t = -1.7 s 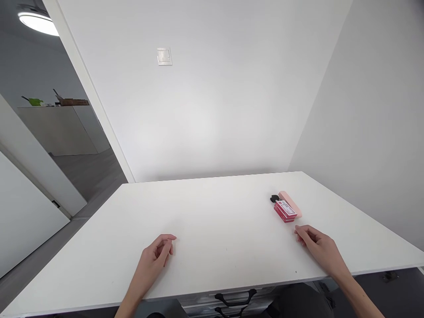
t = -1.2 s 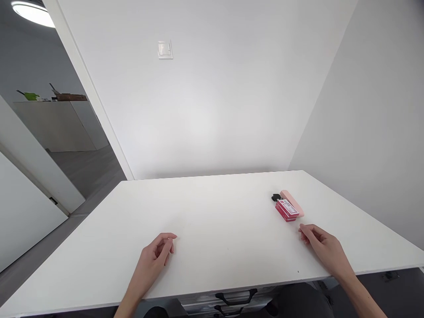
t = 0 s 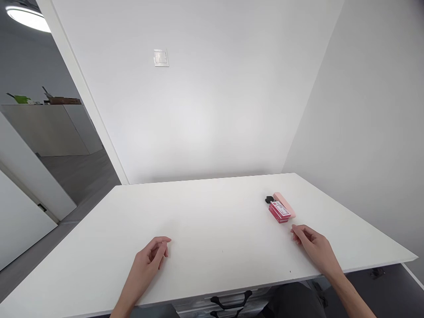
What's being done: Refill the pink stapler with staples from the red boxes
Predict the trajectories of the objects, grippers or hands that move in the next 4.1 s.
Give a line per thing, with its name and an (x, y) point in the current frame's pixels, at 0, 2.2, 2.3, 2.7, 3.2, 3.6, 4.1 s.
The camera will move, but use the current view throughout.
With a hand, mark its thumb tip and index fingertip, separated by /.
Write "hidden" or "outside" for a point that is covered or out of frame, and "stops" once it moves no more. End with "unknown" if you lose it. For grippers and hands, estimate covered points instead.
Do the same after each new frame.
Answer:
pink stapler: (285, 204) (269, 203) (263, 204) (252, 210) (227, 225) (222, 233) (222, 233)
red staple box: (280, 208) (270, 213) (265, 215) (252, 221) (221, 236) (214, 239) (214, 239)
red staple box: (279, 214) (269, 218) (264, 220) (251, 227) (221, 243) (214, 248) (214, 248)
red staple box: (278, 218) (267, 222) (262, 225) (249, 233) (218, 254) (210, 257) (210, 257)
black-headed keys: (269, 200) (257, 204) (252, 205) (240, 209) (215, 220) (208, 223) (208, 223)
left hand: (168, 243)/(171, 243) (168, 244)/(173, 246) (168, 244)/(172, 246) (168, 244)/(171, 247) (169, 245)/(172, 248) (168, 247)/(173, 249) (208, 256)/(203, 241)
right hand: (293, 227)/(293, 237) (270, 198)/(265, 202) (264, 200)/(261, 202) (252, 206)/(249, 203) (228, 220)/(226, 214) (232, 228)/(229, 218) (231, 237)/(229, 230)

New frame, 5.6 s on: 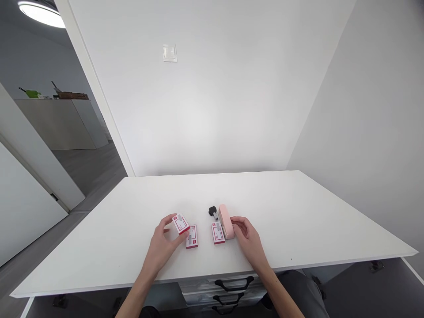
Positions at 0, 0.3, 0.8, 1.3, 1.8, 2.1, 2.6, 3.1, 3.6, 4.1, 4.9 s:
pink stapler: (227, 222) (227, 221) (228, 221) (225, 223) (224, 223) (221, 228) (221, 227) (222, 226) (225, 225) (225, 226) (224, 234)
red staple box: (180, 223) (174, 223) (173, 224) (172, 225) (164, 225) (134, 221) stops
red staple box: (191, 237) (191, 237) (191, 237) (186, 227) (171, 228) (174, 232) (164, 222) (143, 228) stops
red staple box: (218, 232) (218, 232) (218, 232) (214, 231) (173, 219) (156, 214) stops
black-headed keys: (213, 212) (213, 212) (213, 212) (207, 213) (207, 212) (207, 212) (207, 212) (207, 212) (202, 209) (158, 202) (158, 202)
left hand: (186, 229)/(177, 216) (180, 229)/(171, 218) (187, 234)/(190, 224) (208, 242)/(216, 232) (199, 231)/(199, 217) (209, 236)/(209, 221) (169, 219)/(166, 209) (184, 226)/(184, 211) (197, 209)/(204, 205) (184, 219)/(189, 211) (220, 243)/(218, 236)
right hand: (235, 225)/(232, 221) (228, 229)/(230, 218) (231, 227)/(231, 217) (234, 225)/(230, 218) (235, 224)/(230, 218) (232, 227)/(225, 220) (232, 228)/(226, 222) (232, 228)/(226, 222) (236, 224)/(232, 218) (235, 225)/(231, 219) (221, 239)/(222, 231)

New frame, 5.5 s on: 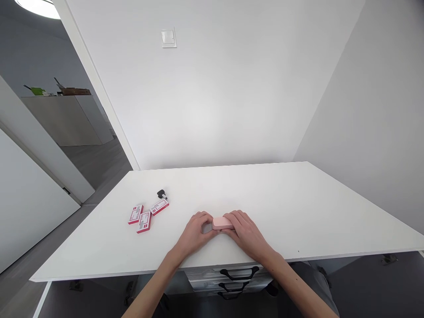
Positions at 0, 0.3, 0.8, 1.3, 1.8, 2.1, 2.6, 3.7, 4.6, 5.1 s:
pink stapler: (226, 223) (226, 223) (225, 222) (224, 222) (236, 223) (237, 224) (237, 225) (242, 224) (251, 219) (251, 222)
left hand: (219, 229)/(217, 229) (220, 229)/(214, 230) (220, 228)/(214, 230) (219, 228)/(215, 231) (213, 230)/(213, 232) (213, 230)/(213, 232) (212, 230)/(214, 232) (219, 229)/(220, 227) (265, 219)/(265, 215) (250, 215)/(253, 216)
right hand: (224, 228)/(223, 221) (224, 226)/(224, 222) (224, 226)/(225, 222) (220, 227)/(221, 223) (217, 227)/(213, 226) (218, 226)/(213, 226) (218, 226)/(213, 226) (276, 209)/(264, 207) (272, 214)/(260, 214) (271, 214)/(261, 216)

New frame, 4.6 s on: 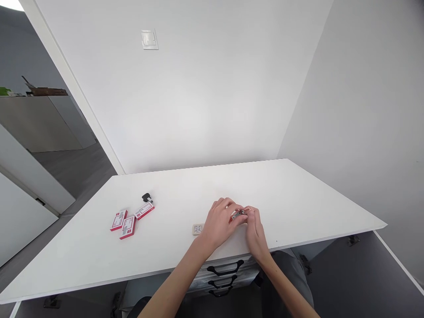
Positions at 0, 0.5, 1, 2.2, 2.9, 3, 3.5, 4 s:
pink stapler: (233, 217) (233, 220) (223, 223) (223, 226) (224, 226) (223, 227) stops
left hand: (245, 216)/(246, 212) (232, 213)/(234, 214) (221, 219)/(224, 221) (219, 228)/(229, 226) (222, 221)/(227, 224) (224, 220)/(225, 225) (235, 223)/(226, 225) (232, 221)/(227, 225)

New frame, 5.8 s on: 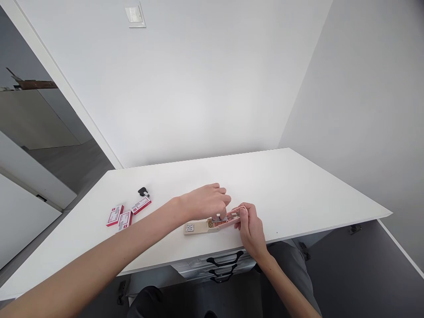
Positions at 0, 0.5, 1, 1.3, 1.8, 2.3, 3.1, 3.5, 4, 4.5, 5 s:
pink stapler: (214, 223) (214, 225) (212, 228) (213, 227) (212, 228) (211, 228) (211, 228) (210, 229) (209, 230) (208, 231) (212, 227)
silver staple strip: hidden hidden hidden hidden hidden hidden hidden hidden hidden (217, 214) (191, 197)
left hand: (219, 214)/(215, 222) (219, 210)/(213, 217) (218, 211)/(210, 218) (216, 210)/(212, 219) (215, 211)/(208, 221) (212, 213)/(208, 222) (217, 219)/(217, 225) (212, 220)/(213, 225) (214, 225)/(213, 225) (222, 224)/(219, 224) (190, 193)/(192, 198)

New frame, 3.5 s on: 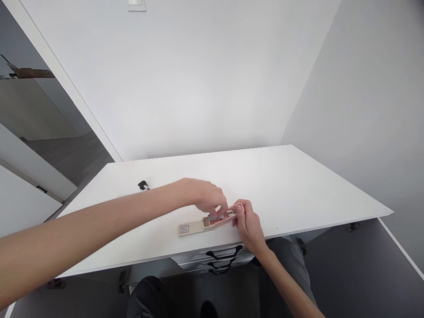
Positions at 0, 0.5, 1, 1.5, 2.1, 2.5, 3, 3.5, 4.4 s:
pink stapler: (209, 223) (208, 225) (208, 226) (211, 222) (206, 215) (204, 215) (197, 218) (174, 224) (163, 195)
silver staple strip: hidden hidden (218, 209) (191, 192) (168, 209) (162, 211) (154, 213) (146, 215) (143, 211)
left hand: (212, 214)/(213, 220) (214, 219)/(213, 220) (222, 219)/(220, 219) (190, 188)/(192, 192) (166, 207)/(167, 204) (175, 213)/(176, 210) (172, 213)/(174, 211) (145, 207)/(145, 208) (139, 208)/(141, 209)
right hand: (238, 205)/(233, 209) (236, 207)/(231, 210) (236, 207)/(231, 210) (240, 204)/(235, 210) (234, 204)/(231, 208) (227, 210)/(228, 206) (200, 211)/(199, 203) (171, 224)/(165, 216) (161, 205)/(168, 193)

